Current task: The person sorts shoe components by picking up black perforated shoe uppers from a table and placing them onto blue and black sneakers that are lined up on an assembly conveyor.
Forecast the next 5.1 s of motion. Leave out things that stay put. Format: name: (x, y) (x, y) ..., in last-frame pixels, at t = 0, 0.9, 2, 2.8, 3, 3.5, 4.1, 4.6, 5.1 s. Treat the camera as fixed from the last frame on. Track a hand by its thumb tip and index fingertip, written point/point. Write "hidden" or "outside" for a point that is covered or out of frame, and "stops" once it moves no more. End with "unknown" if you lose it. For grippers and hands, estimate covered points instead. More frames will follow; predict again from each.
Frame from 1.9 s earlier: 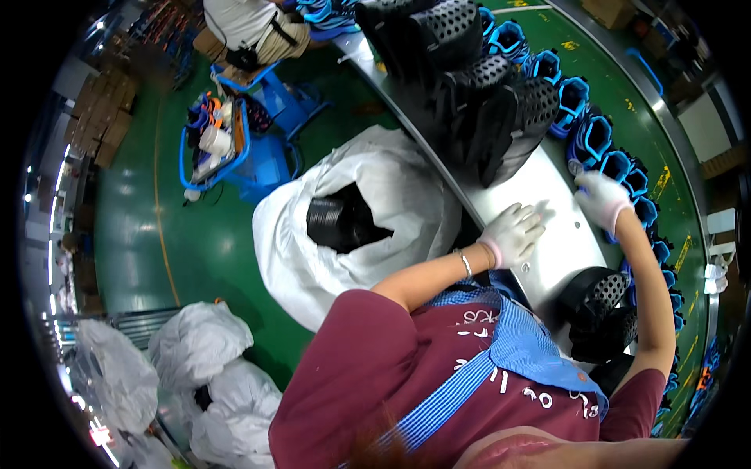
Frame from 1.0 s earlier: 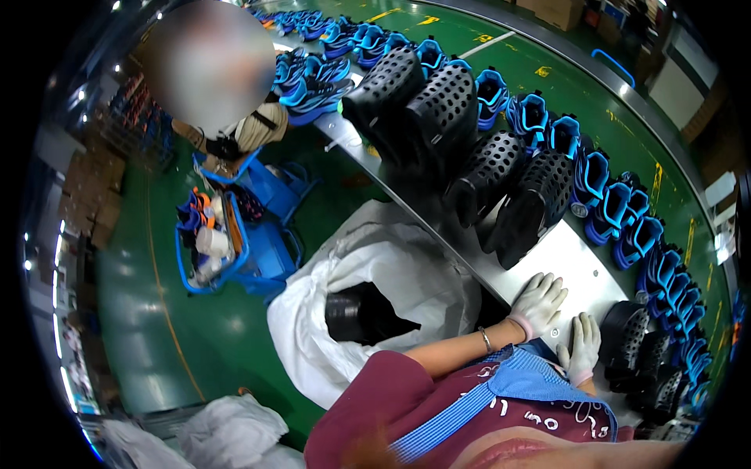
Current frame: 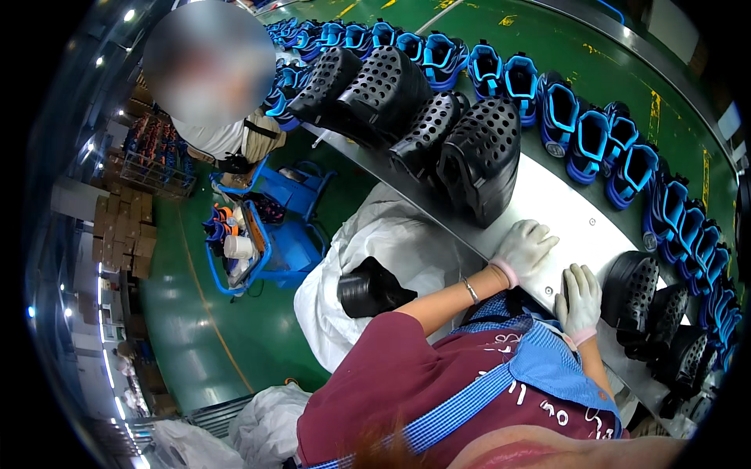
left hand: (547, 252)/(556, 239) (545, 256)/(556, 241) (537, 265)/(554, 246) (458, 370)/(471, 359) (451, 397)/(459, 382) (462, 419)/(471, 403) outside/(425, 459) outside (395, 413)/(400, 398)
right hand: (562, 294)/(569, 270) (570, 282)/(570, 265) (579, 274)/(578, 255) (580, 284)/(581, 262) (579, 281)/(578, 258) (624, 383)/(617, 376) (596, 455)/(596, 456) outside (663, 438)/(642, 449)

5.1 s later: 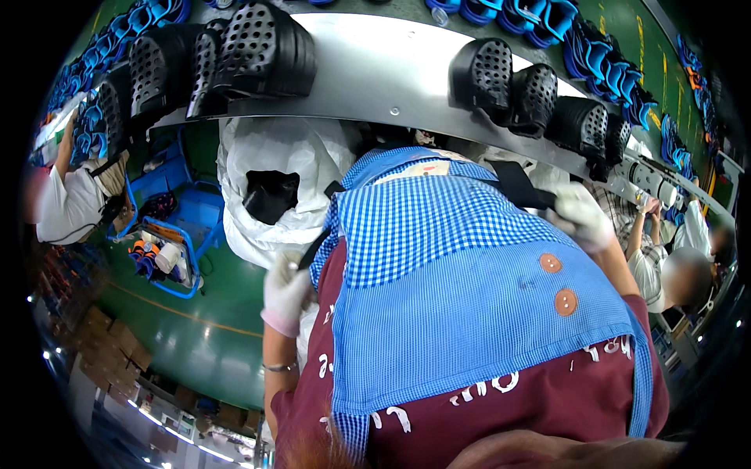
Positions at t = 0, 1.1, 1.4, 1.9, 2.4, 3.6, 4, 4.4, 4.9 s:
green plastic drink cup: (60, 114) (60, 114) (60, 114) (60, 114) (164, 80) (365, 343) (383, 358) (380, 357) (395, 369)
left hand: (309, 271)/(305, 258) (237, 165)/(235, 159) (154, 139)/(154, 135) (157, 122)/(156, 124) (146, 94)/(130, 92) (369, 337)/(361, 354) (390, 349)/(382, 366) (384, 352)/(379, 366) (396, 369)/(396, 381)
right hand: (557, 204)/(543, 216) (415, 91)/(418, 87) (406, 86)/(413, 69) (420, 91)/(423, 81) (437, 91)/(440, 86) (408, 81)/(411, 76) (411, 80)/(409, 73) (410, 68)/(415, 61) (412, 67)/(421, 65)

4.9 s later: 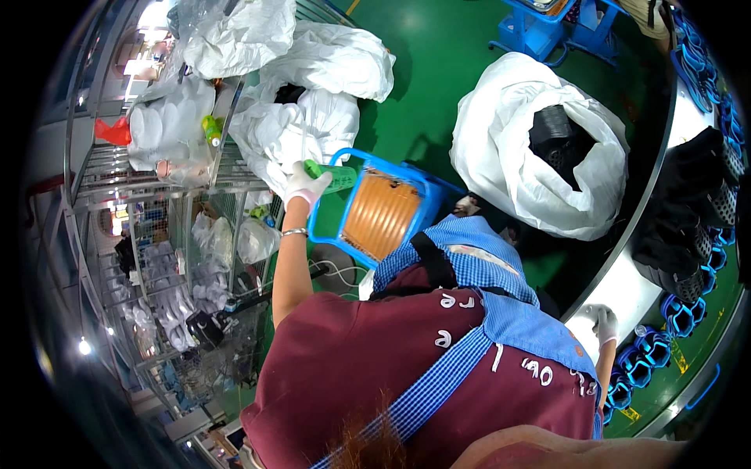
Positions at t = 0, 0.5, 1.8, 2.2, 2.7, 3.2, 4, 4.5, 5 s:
green plastic drink cup: (330, 176) (245, 132) (221, 105) (221, 103) (221, 103) (221, 103) hidden hidden hidden
left hand: (329, 176)/(301, 166) (237, 125)/(221, 131) (214, 102)/(196, 107) (201, 127)/(198, 131) (221, 143)/(208, 141) (230, 128)/(220, 122) (512, 220)/(526, 214) (708, 286)/(710, 276) (686, 290)/(685, 268)
right hand: (602, 309)/(597, 314) (578, 314)/(571, 320) (498, 224)/(498, 231) (498, 229)/(500, 234) (500, 250)/(503, 250) (468, 263)/(474, 268) (499, 369)/(496, 367) (596, 375)/(592, 374) (657, 315)/(663, 316)

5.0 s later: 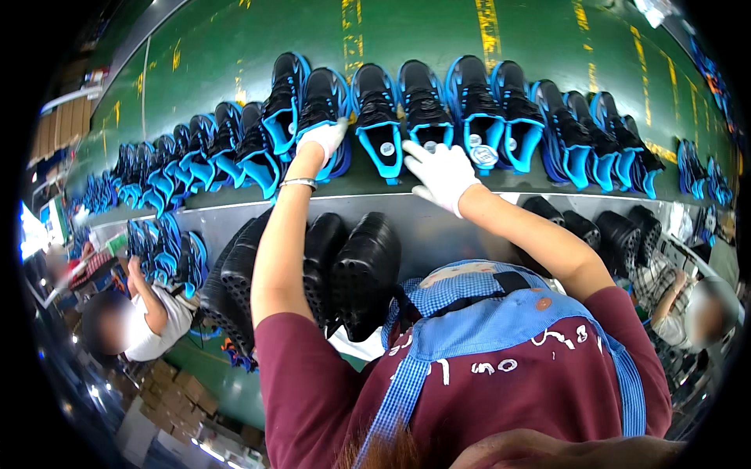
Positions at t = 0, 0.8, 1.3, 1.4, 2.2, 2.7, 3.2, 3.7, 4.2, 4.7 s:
blue and black sneaker: (284, 102) (284, 102) (284, 102) (284, 102) (218, 153) (308, 106) (343, 100) (447, 118) stops
blue and black sneaker: (323, 117) (323, 117) (259, 151) (263, 146) (262, 163) (354, 136) (391, 125) (486, 115) stops
blue and black sneaker: (378, 122) (362, 99) (501, 75) stops
blue and black sneaker: (425, 110) (413, 109) (547, 95) stops
blue and black sneaker: (475, 111) (457, 98) (497, 86) (500, 86) (492, 83) (490, 89) (519, 92) (580, 95) stops
black perforated shoe insert: (625, 240) (625, 240) (625, 240) (625, 240) (625, 240) (625, 240) (625, 240) (625, 240) (621, 240) (610, 240)
left hand: (349, 122)/(331, 132) (407, 122)/(391, 122) (258, 159)/(255, 154) (264, 164)/(261, 163) (252, 171)/(250, 162) (347, 138)/(340, 119) (380, 127)/(370, 114) (480, 136)/(459, 114) (477, 187)/(472, 168) (569, 223)/(553, 181)
right hand: (421, 189)/(412, 163) (485, 146)/(484, 127) (511, 139)/(516, 120) (513, 139)/(519, 121) (510, 141)/(513, 120) (501, 139)/(497, 117) (524, 142)/(530, 120) (645, 233)/(647, 226) (620, 271)/(631, 255) (614, 286)/(630, 267)

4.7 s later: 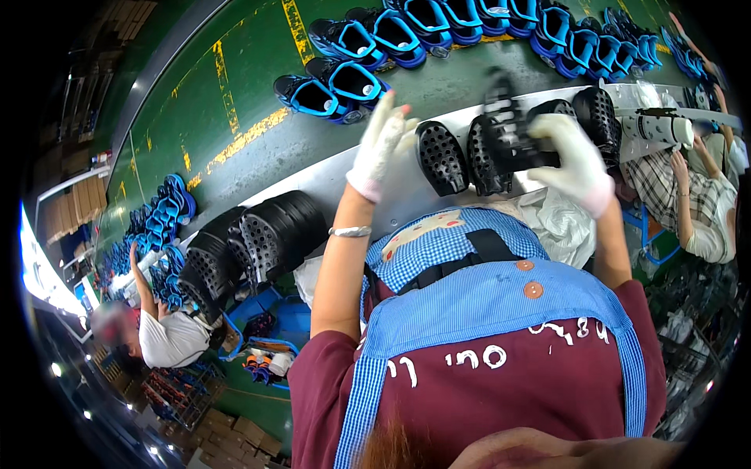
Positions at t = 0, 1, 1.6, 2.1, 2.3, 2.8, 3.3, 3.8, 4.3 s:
blue and black sneaker: (315, 98) (308, 96) (294, 91) (294, 95) (294, 97) (299, 102) (276, 107) stops
black perforated shoe insert: (507, 123) (332, 104) hidden hidden hidden hidden hidden hidden hidden
black perforated shoe insert: (600, 120) (600, 120) (600, 120) (600, 120) (600, 120) (600, 120) (600, 120) (624, 116) (418, 122)
left hand: (394, 115)/(391, 95) (299, 80)/(295, 81) (291, 84)/(284, 93) (345, 124)/(345, 125) (349, 116)/(350, 115) (320, 133)/(315, 129) (346, 130)/(335, 100) (435, 151)/(417, 128) (422, 113)/(425, 102)
right hand: (534, 173)/(537, 135) (344, 109)/(356, 101) (317, 94)/(320, 90) (307, 107)/(317, 104) (309, 107)/(316, 105) (413, 73)/(413, 60) (620, 141)/(632, 127) (634, 135)/(644, 125) (456, 142)/(458, 116)

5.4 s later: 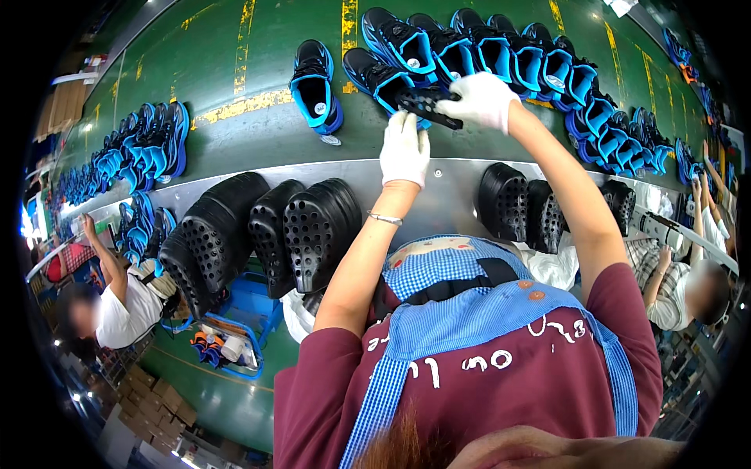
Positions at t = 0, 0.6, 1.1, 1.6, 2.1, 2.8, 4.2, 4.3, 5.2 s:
blue and black sneaker: (383, 84) (371, 90) (362, 84) (314, 79) stops
blue and black sneaker: (400, 46) (400, 46) (400, 46) (400, 46) (400, 46) (400, 46) (400, 46) (400, 46) (379, 36)
black perforated shoe insert: (591, 213) (591, 213) (591, 213) (591, 213) (591, 213) (623, 217) (596, 201) (582, 184) (417, 69)
left hand: (424, 132)/(415, 117) (415, 130)/(411, 125) (407, 123)/(396, 119) (320, 105)/(309, 88) (473, 169)/(471, 149) (549, 191)/(547, 179) (612, 173)/(609, 185) (601, 163)/(594, 160) (384, 49)/(376, 23)
right hand: (439, 107)/(462, 104) (379, 107)/(389, 102) (371, 102)/(381, 99) (610, 192)/(610, 184) (601, 243)/(610, 232) (618, 249)/(627, 240) (617, 236)/(619, 217) (604, 217)/(601, 195) (441, 78)/(456, 78)

